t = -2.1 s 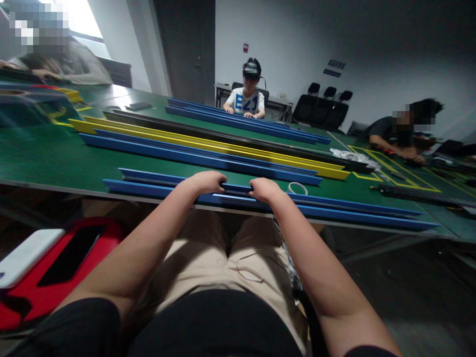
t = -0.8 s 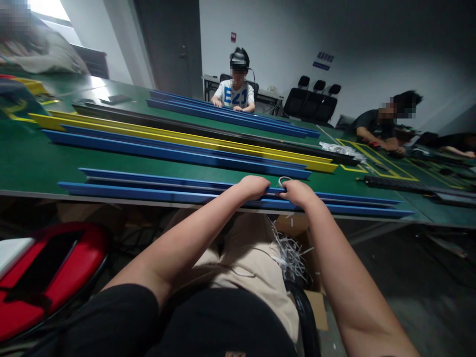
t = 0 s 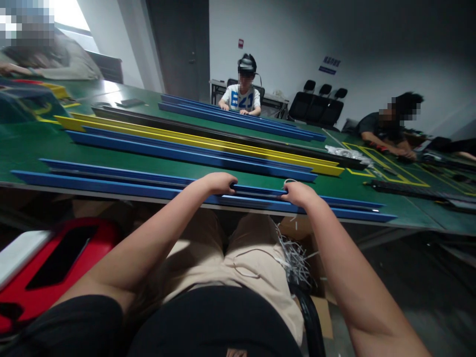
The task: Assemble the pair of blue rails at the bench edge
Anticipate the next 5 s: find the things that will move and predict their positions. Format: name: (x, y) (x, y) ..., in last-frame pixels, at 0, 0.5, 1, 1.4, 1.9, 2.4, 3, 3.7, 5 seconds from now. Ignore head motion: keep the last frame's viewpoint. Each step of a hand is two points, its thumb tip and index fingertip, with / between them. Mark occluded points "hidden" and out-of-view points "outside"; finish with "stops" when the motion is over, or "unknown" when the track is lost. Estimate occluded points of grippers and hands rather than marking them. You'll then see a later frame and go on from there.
long blue channel rail: (212, 193) (199, 193) (199, 191) (183, 189) (180, 190) (181, 190) (166, 187) (165, 186) (177, 176)
left hand: (234, 193)/(233, 188) (243, 194)/(241, 189) (260, 196)/(260, 192) (247, 196)/(244, 193) (245, 195)/(246, 190) (252, 196)/(251, 192) (249, 194)/(247, 191) (248, 193)/(248, 190) (186, 174)/(201, 166)
right hand: (278, 197)/(286, 195) (289, 198)/(293, 197) (288, 198)/(291, 195) (249, 193)/(253, 191) (288, 199)/(294, 197) (293, 199)/(296, 197) (266, 195)/(269, 191) (321, 202)/(321, 199) (295, 207)/(300, 189)

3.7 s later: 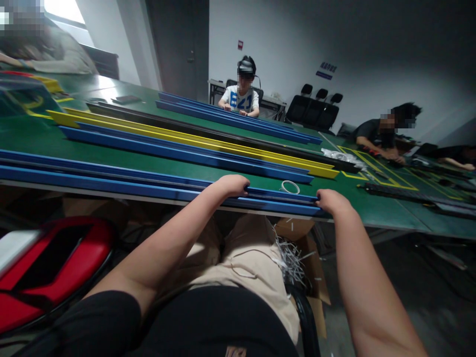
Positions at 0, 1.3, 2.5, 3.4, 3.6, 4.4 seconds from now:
long blue channel rail: (162, 185) (177, 176) (218, 86) (315, 173) (301, 184) (256, 198)
left hand: (247, 194)/(246, 191) (185, 174)/(201, 166) (207, 21)/(228, 55) (291, 177)/(282, 174) (277, 184)/(269, 183) (252, 193)/(249, 192)
right hand: (317, 203)/(317, 201) (292, 208)/(298, 191) (244, 211)/(249, 186) (326, 175)/(333, 154) (308, 190)/(313, 173) (270, 209)/(278, 192)

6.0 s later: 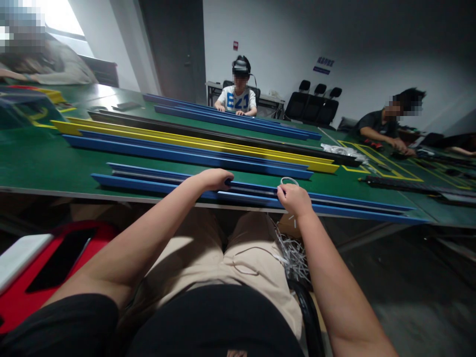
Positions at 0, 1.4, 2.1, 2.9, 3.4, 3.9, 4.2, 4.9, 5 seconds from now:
long blue channel rail: (254, 195) (300, 201) (317, 202) (317, 203) (281, 199) (274, 198) (251, 196) (232, 194) (229, 194)
left hand: (229, 188)/(229, 185) (202, 184)/(204, 182) (188, 183)/(191, 181) (218, 186)/(221, 184) (212, 186)/(215, 183) (216, 187)/(220, 182) (223, 188)/(227, 184) (220, 187)/(222, 183) (220, 187)/(222, 183)
right hand: (278, 188)/(279, 194) (277, 186)/(277, 190) (305, 190)/(302, 190) (301, 188)/(298, 191) (260, 183)/(261, 189) (307, 187)/(307, 195) (290, 185)/(290, 193) (311, 189)/(309, 195) (313, 189)/(311, 194)

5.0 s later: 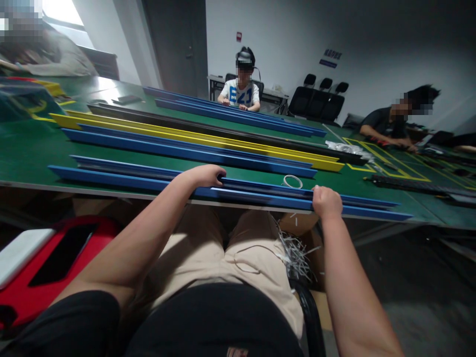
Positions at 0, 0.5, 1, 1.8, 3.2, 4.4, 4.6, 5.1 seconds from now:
long blue channel rail: (231, 191) (189, 186) (186, 185) (168, 182) (154, 181) (144, 181) (143, 180) (139, 180)
left hand: (222, 185)/(224, 180) (225, 186)/(227, 182) (225, 186)/(226, 181) (232, 187)/(233, 184) (240, 189)/(240, 186) (265, 194)/(262, 190) (256, 193)/(253, 189) (247, 191)/(247, 187)
right hand: (318, 189)/(315, 194) (272, 182)/(273, 189) (308, 187)/(307, 195) (271, 183)/(271, 189) (292, 186)/(290, 192) (275, 185)/(268, 186) (272, 192)/(268, 191) (270, 200)/(264, 194)

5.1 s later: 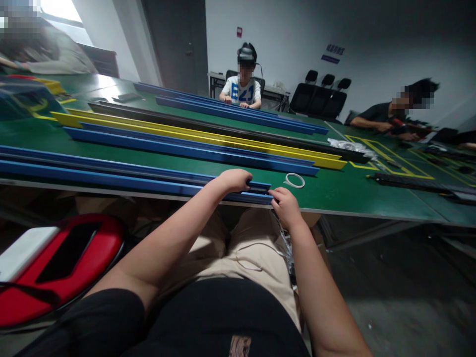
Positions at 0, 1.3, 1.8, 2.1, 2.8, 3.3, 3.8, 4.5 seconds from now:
left hand: (249, 189)/(249, 185) (249, 189)/(249, 185) (249, 189)/(248, 185) (249, 189)/(248, 185) (249, 189)/(248, 185) (249, 189)/(248, 185) (249, 189)/(252, 185) (260, 189)/(261, 188)
right hand: (273, 198)/(266, 192) (274, 198)/(267, 193) (274, 198)/(267, 192) (274, 197)/(267, 193) (271, 196)/(266, 194) (274, 198)/(265, 193) (272, 197)/(266, 194) (268, 182)/(266, 182)

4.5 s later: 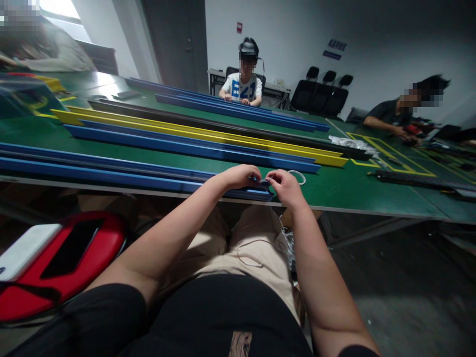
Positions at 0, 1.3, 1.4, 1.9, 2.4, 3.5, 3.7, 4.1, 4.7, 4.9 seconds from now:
long blue channel rail: (140, 176) (140, 175) (138, 175) (162, 176) (161, 177) (180, 178) (187, 179) (188, 179) (206, 183) (207, 182)
white tape backing strip: (263, 180) (258, 165) (256, 163) (250, 180) (248, 169) (244, 183) (251, 180) (248, 169) (241, 173) (245, 176)
left hand: (261, 186)/(261, 185) (254, 170)/(256, 174) (252, 165)/(254, 170) (244, 183)/(245, 178) (248, 164)/(251, 169) (239, 181)/(232, 186) (247, 174)/(239, 182) (250, 160)/(251, 169) (243, 174)/(234, 180) (246, 176)/(238, 177)
right hand: (268, 179)/(267, 179) (255, 181)/(257, 184) (256, 181)/(258, 185) (311, 184)/(309, 188) (274, 181)/(273, 182) (290, 180)/(288, 182) (301, 182)/(298, 183) (284, 180)/(283, 181) (309, 182)/(304, 182) (304, 178)/(302, 182)

